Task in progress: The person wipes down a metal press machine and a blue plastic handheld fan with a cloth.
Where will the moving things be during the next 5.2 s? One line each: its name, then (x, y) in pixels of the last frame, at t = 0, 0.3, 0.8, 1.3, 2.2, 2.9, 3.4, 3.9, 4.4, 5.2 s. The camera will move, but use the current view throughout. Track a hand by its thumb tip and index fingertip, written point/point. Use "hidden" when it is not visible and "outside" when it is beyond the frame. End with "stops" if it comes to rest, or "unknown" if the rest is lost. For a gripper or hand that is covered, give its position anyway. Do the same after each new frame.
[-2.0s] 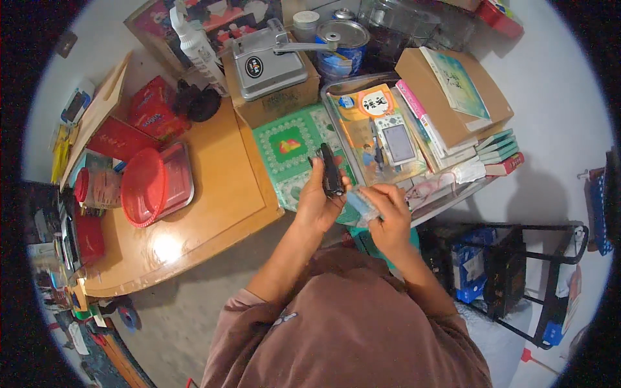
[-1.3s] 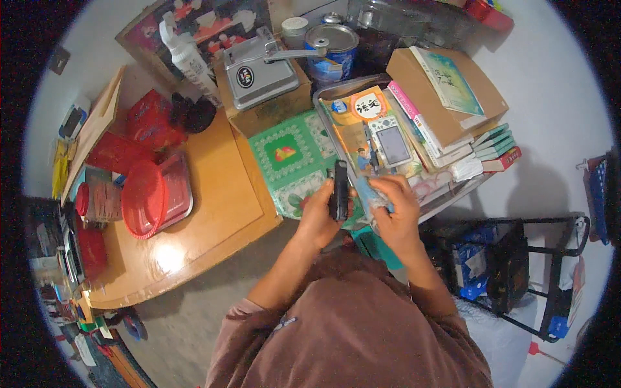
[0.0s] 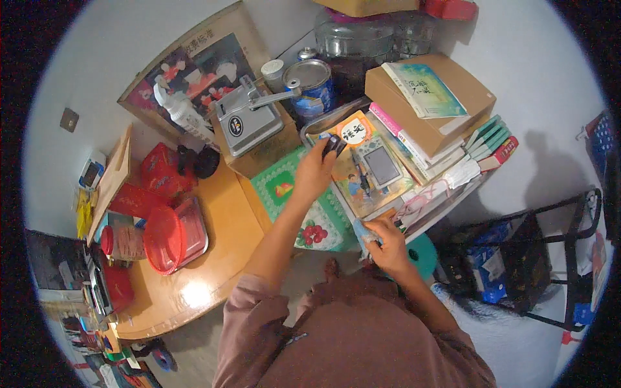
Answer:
black stapler: (333, 146) (352, 122) (352, 129) (347, 132) stops
blue and white cloth: (364, 234) (363, 234) (362, 235) (362, 236) (365, 232) (352, 211) (355, 219) (369, 199) (347, 208) (336, 218)
small blue and white case: hidden hidden hidden (322, 140) (342, 158) (348, 222) (345, 226) (355, 216) (341, 223) (333, 231)
left hand: (331, 153)/(325, 141) (349, 130)/(347, 117) (340, 127)/(336, 116) (319, 147)/(316, 134) (345, 167)/(337, 145) (353, 229)/(351, 205) (358, 233)/(360, 210) (349, 220)/(355, 204) (337, 216)/(347, 204) (322, 220)/(342, 217)
right hand: (369, 238)/(367, 223) (369, 242)/(364, 224) (368, 244)/(363, 226) (366, 245)/(363, 226) (368, 235)/(369, 220) (357, 213)/(355, 197) (359, 226)/(354, 205) (368, 200)/(366, 192) (348, 205)/(348, 192) (341, 220)/(338, 202)

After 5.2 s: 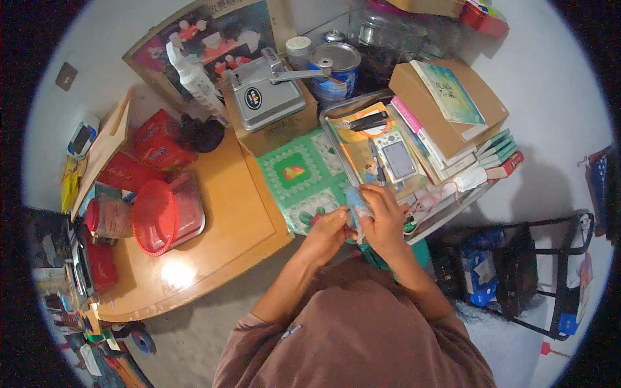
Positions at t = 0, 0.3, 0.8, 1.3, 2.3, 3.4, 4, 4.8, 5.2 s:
blue and white cloth: (357, 209) (353, 219) (358, 224) (350, 221) (338, 225) (340, 215) (326, 201) (280, 197) (296, 196)
small blue and white case: (349, 221) (303, 204) (198, 164) (102, 129) hidden hidden (99, 141) stops
wooden comb: hidden hidden (116, 115) (116, 115) (139, 110) (110, 112) (48, 161) (65, 156) (65, 156)
round gold jar lid: hidden hidden (79, 169) (79, 169) (79, 169) (79, 169) (79, 169) (81, 166) (55, 178)
left hand: (340, 209)/(359, 208) (342, 208)/(356, 204) (213, 171)/(200, 149) (110, 126)/(103, 118) (127, 122)/(129, 110) (110, 120)/(110, 118) (46, 165)/(45, 165) (90, 165)/(84, 164) (53, 179)/(65, 157)
right hand: (361, 211)/(362, 192) (355, 219)/(357, 202) (358, 221)/(357, 206) (351, 220)/(351, 207) (340, 225)/(339, 211) (341, 217)/(340, 202) (324, 204)/(325, 190) (280, 201)/(281, 183) (294, 200)/(293, 185)

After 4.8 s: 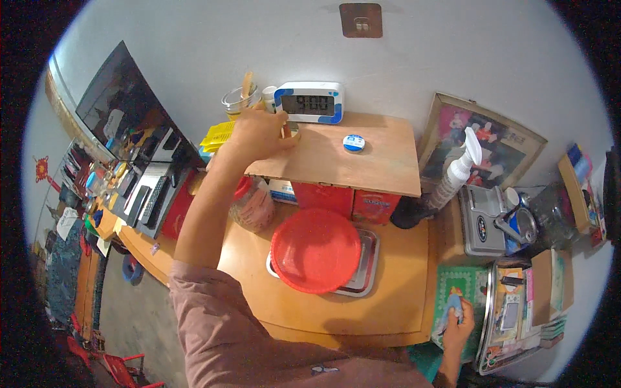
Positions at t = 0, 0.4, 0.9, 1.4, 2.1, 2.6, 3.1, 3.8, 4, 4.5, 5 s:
blue and white cloth: (451, 310) (460, 315) (469, 320) (463, 343) (464, 346) (448, 342) (431, 344) (368, 370) (329, 382) (213, 384) (161, 344)
round gold jar lid: (289, 133) (287, 126) (347, 243) (396, 308) (407, 291) (387, 288) (384, 296) (294, 370) (257, 385) (189, 387) (153, 362)
left hand: (289, 139)/(278, 127) (256, 111)/(291, 105) (314, 232)/(343, 213) (391, 308)/(390, 293) (403, 295)/(400, 278) (374, 282)/(391, 285) (382, 307)/(375, 280) (292, 378)/(282, 363) outside/(256, 380) outside/(187, 383) (148, 367)/(151, 358)
right hand: (450, 313)/(458, 300) (457, 317)/(462, 306) (468, 320)/(471, 310) (465, 341)/(469, 333) (466, 342)/(469, 334) (448, 339)/(452, 331) (432, 340)/(436, 333) (365, 368)/(365, 362) (324, 380)/(322, 375) (209, 383)/(208, 380) (158, 343)/(160, 342)

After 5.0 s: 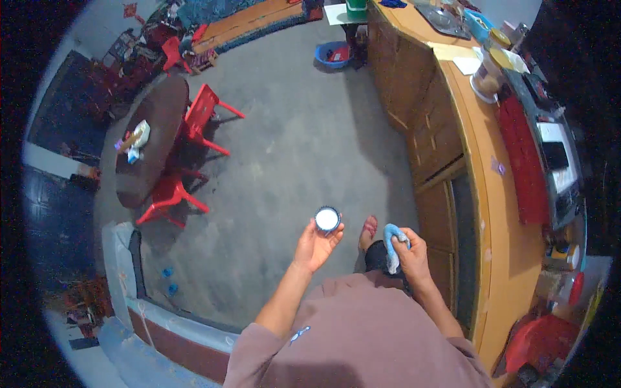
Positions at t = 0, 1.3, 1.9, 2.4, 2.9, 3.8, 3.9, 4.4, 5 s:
blue and white cloth: (394, 243) (379, 75) (386, 104) (380, 276) (368, 361) outside outside outside outside
left hand: (311, 217)/(330, 212) (328, 58)/(330, 67) (360, 108)/(359, 114) (386, 250)/(389, 253) (365, 351)/(370, 357) outside outside outside outside
right hand: (392, 238)/(390, 236) (379, 72)/(381, 74) (390, 100)/(396, 104) (387, 285)/(386, 278) (364, 368)/(370, 363) outside outside outside outside

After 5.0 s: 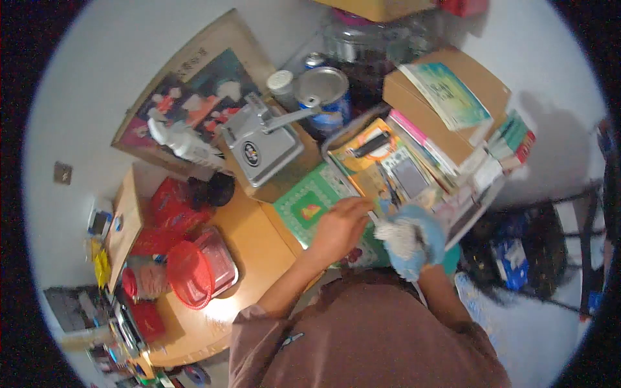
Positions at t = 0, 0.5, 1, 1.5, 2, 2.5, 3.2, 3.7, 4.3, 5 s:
black stapler: (371, 145) (371, 145) (371, 145) (371, 145) (371, 145) (371, 145) (370, 145) (359, 139) (307, 190) (234, 125)
blue and white cloth: (411, 240) (427, 213) (393, 202) (338, 217) (327, 246) (342, 255) (424, 232) (416, 229) (400, 227) (394, 241)
dark pen: (390, 186) (271, 193) (133, 203) (79, 261) hidden hidden hidden hidden hidden hidden
left hand: (364, 220)/(372, 205) (393, 191)/(394, 186) (132, 200)/(136, 188) (78, 260)/(75, 256) (83, 246)/(85, 238) (100, 225)/(90, 212) (355, 161)/(354, 144) (350, 156)/(345, 141) (311, 210)/(302, 193) (226, 139)/(225, 121)
right hand: (413, 216)/(401, 223) (426, 197)/(419, 202) (388, 204)/(385, 212) (311, 217)/(313, 224) (303, 235)/(306, 242) (332, 266)/(330, 241) (417, 224)/(414, 218) (421, 209)/(407, 213) (403, 205)/(397, 219) (393, 229)/(382, 218)

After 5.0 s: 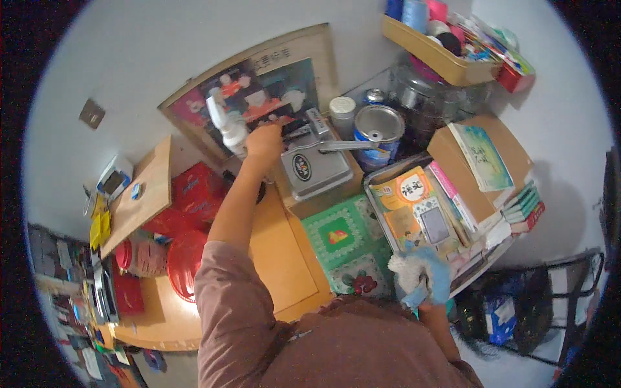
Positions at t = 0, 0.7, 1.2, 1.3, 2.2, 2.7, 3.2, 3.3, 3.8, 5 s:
blue and white cloth: (420, 276) (419, 274) (461, 278) (464, 276) (459, 269) (444, 266) (438, 261) (437, 260) (430, 272) (494, 285)
white handheld device with gray screen: (432, 221) (432, 221) (432, 221) (434, 233) (398, 195) (297, 165) stops
left hand: (277, 142)/(280, 124) (368, 202)/(378, 184) (430, 244)/(439, 210) (422, 247)/(435, 215) (377, 199)/(380, 179) (282, 163)/(282, 149) (296, 182)/(288, 158) (298, 183)/(292, 160) (298, 183)/(289, 157) (411, 266)/(417, 255)
right hand: (423, 266)/(412, 255) (416, 278)/(411, 268) (476, 261)/(468, 257) (476, 258)/(468, 254) (467, 249)/(458, 252) (457, 250)/(443, 261) (446, 243)/(438, 252) (438, 242)/(432, 250) (429, 263)/(420, 269) (502, 280)/(499, 272)

